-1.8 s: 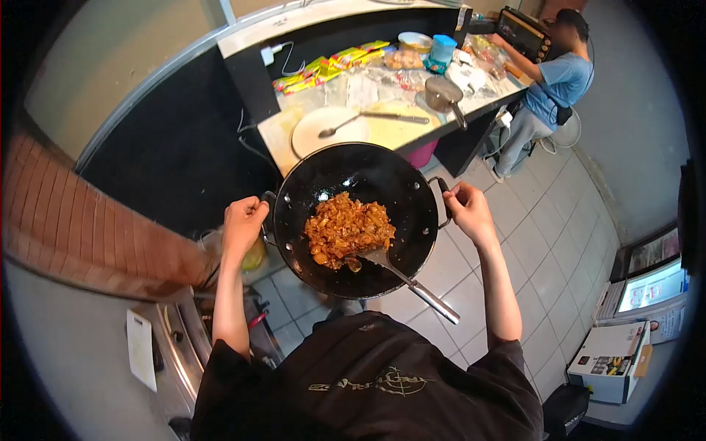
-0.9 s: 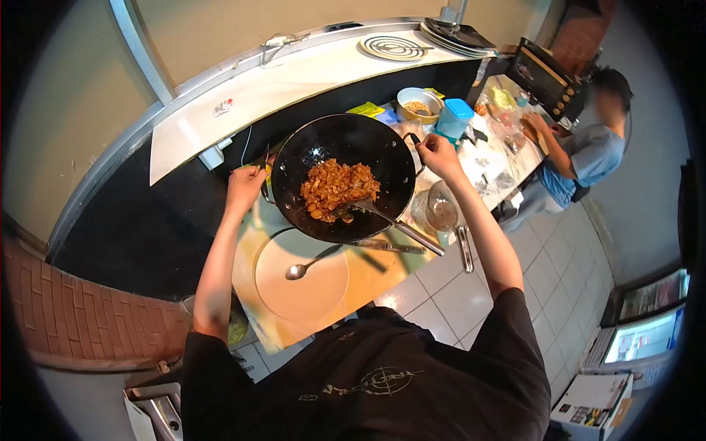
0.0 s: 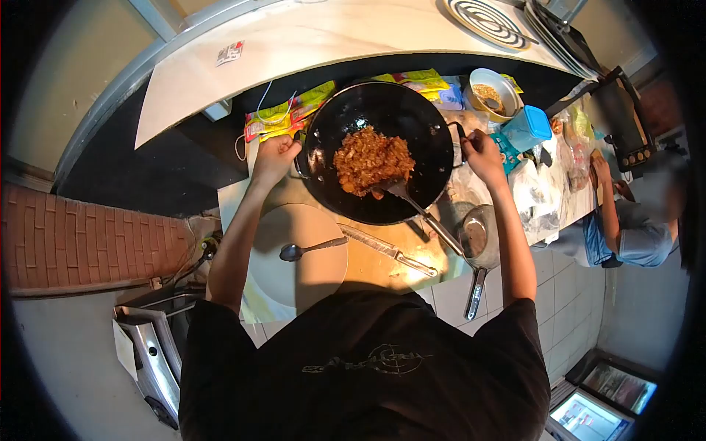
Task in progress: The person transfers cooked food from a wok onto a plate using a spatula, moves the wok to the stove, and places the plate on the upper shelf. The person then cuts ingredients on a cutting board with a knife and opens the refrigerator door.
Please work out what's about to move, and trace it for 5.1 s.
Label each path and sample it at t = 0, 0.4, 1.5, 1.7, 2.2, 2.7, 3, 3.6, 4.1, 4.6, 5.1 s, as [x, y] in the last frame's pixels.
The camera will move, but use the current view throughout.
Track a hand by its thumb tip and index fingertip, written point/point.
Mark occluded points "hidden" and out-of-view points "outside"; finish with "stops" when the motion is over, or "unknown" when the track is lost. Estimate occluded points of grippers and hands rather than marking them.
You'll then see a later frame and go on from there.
black two-handled wok: [378, 153] [392, 180] stops
slotted metal spatula: [425, 215] [425, 215] [425, 215] [425, 215] [425, 215] [425, 215] [425, 215] [425, 215] [425, 215] [424, 246] [426, 246]
metal mesh strainer with handle: [481, 238] [481, 238] [481, 238] [483, 239] [499, 207] [505, 202] stops
metal spoon: [309, 248] [309, 248] [309, 248] [309, 248] [309, 248] [309, 248] [309, 250] [289, 248] [251, 241] [258, 242] [254, 267]
steel kitchen knife: [389, 250] [389, 250] [389, 250] [389, 250] [389, 250] [396, 267] [397, 281] stops
brown stir-fried food: [373, 161] [384, 188] stops
left hand: [299, 141]/[289, 152] [315, 164]/[305, 175] [322, 169]/[309, 178] [293, 188]/[284, 193] [248, 271]/[244, 268] [264, 271]/[260, 263] [263, 264]/[259, 260] [255, 262]/[249, 254] [271, 241]/[267, 237] [263, 226]/[257, 228] [323, 180]/[311, 180]
right hand: [461, 137]/[466, 141] [472, 163]/[476, 167] [512, 269]/[519, 274] [476, 289]/[480, 287] [494, 248]/[491, 247] [349, 291]/[342, 276] [335, 258]/[323, 240] [318, 257]/[313, 243] [281, 248]/[262, 234] [446, 269]/[455, 251] [447, 269]/[450, 263]

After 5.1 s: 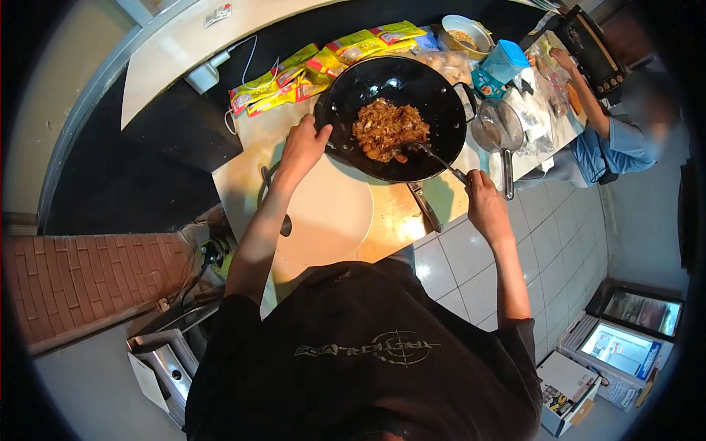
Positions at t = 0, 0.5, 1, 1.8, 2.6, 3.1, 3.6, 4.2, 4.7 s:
slotted metal spatula: [447, 165] [460, 150] [448, 112] [424, 142] [426, 149] [439, 139] [440, 134] [432, 132] [452, 143]
brown stir-fried food: [389, 130] [389, 130] [389, 130] [376, 139] [378, 141] [390, 136] [395, 128] [384, 127] [393, 127]
left hand: [328, 123]/[314, 127] [321, 116]/[311, 117] [317, 111]/[309, 115] [321, 115]/[312, 118] [315, 121]/[309, 126] [329, 116]/[322, 122] [265, 164]/[264, 166] [244, 207]/[242, 206] [244, 212]/[241, 213]
right hand: [471, 186]/[473, 179] [487, 173]/[493, 169] [455, 109]/[455, 104] [429, 138]/[441, 140] [435, 145]/[448, 156] [452, 138]/[463, 150] [458, 135]/[466, 145] [453, 131]/[463, 143] [475, 133]/[488, 138]

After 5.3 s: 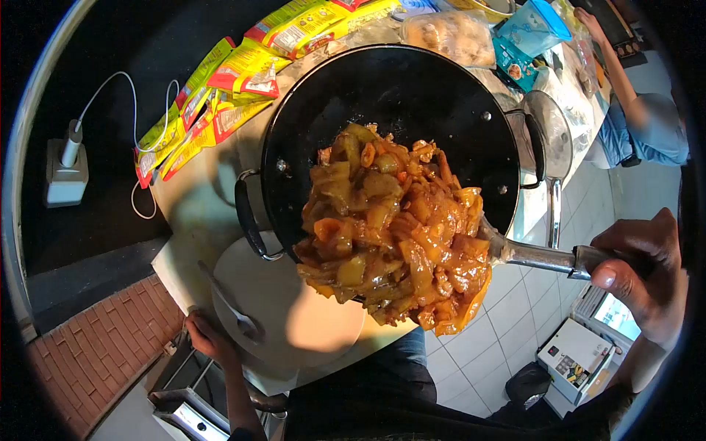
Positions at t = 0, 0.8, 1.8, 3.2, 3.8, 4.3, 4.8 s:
slotted metal spatula: [524, 255] [473, 220] [329, 363] [330, 344] [331, 352] [333, 357] [337, 354]
brown stir-fried food: [394, 232] [378, 165] [289, 265] [299, 275] stops
right hand: [592, 275]/[615, 247] [508, 234]/[516, 220] [371, 376]/[382, 354] [398, 362]/[363, 352] [396, 367]/[359, 362] [400, 370]/[368, 371] [408, 366]/[377, 367]

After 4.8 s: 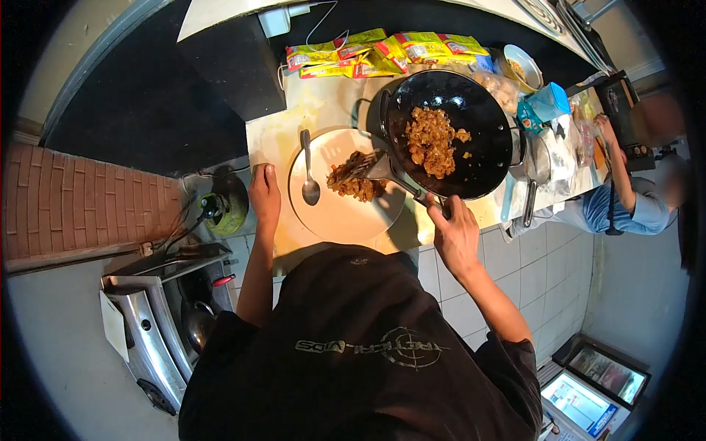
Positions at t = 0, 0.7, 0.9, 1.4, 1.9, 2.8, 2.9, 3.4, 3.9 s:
slotted metal spatula: [406, 186] [449, 172] [493, 156] [502, 162] [465, 163] [491, 155] [503, 148] [512, 146] [483, 157]
left hand: [268, 165]/[271, 164] [271, 163]/[272, 164] [281, 126]/[284, 126] [390, 96]/[375, 102] [391, 105]/[374, 103] [390, 105]/[373, 104] [389, 106]/[371, 105] [392, 103]/[374, 104] [299, 114]/[293, 125]
right hand: [442, 212]/[429, 197] [486, 196]/[487, 186] [520, 158]/[523, 162] [518, 150]/[524, 157] [475, 164]/[483, 178] [508, 156]/[509, 171] [521, 153]/[521, 166] [530, 151]/[533, 163] [505, 165]/[507, 173]

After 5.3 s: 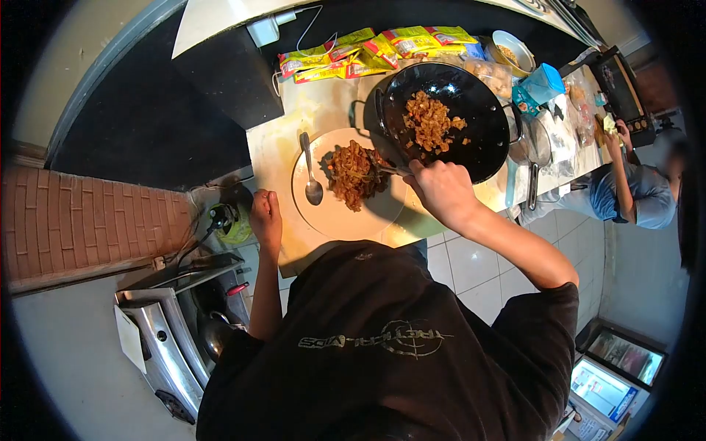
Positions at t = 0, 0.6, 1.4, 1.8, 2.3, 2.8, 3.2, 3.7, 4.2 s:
slotted metal spatula: [393, 171] [396, 170] [393, 166] [392, 154] [426, 152] [496, 105] [461, 83] [455, 84] [491, 89]
left hand: [272, 191]/[269, 194] [272, 191]/[270, 194] [271, 191]/[269, 193] [271, 192]/[268, 193] [263, 187]/[265, 191] [349, 93]/[340, 104] [383, 100]/[368, 110] [384, 104]/[366, 111] [386, 105]/[371, 112]
right hand: [409, 177]/[419, 168] [416, 180]/[421, 166] [427, 178]/[418, 158] [415, 167]/[423, 153] [454, 168]/[465, 162] [509, 107]/[520, 111] [487, 90]/[478, 75] [480, 85]/[471, 72] [499, 87]/[508, 88]

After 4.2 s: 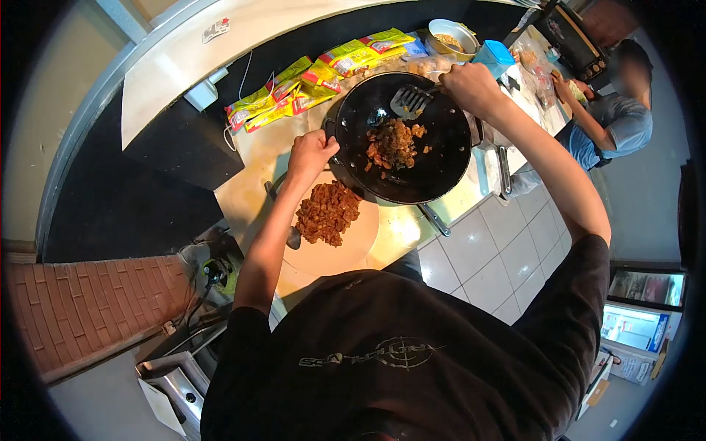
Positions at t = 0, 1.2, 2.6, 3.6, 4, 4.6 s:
black two-handled wok: [403, 138] [405, 137] [419, 138] stops
slotted metal spatula: [436, 89] [452, 98] [443, 150] [436, 155] [383, 184] [364, 212]
left hand: [335, 137]/[322, 148] [337, 139]/[324, 151] [352, 127]/[338, 141] [229, 229]/[236, 238] [240, 237]/[245, 243] [242, 238]/[248, 242]
right hand: [443, 85]/[453, 83] [461, 89]/[460, 90] [459, 147]/[465, 155] [464, 154]/[469, 163] [416, 181]/[418, 177] [393, 227]/[391, 213]

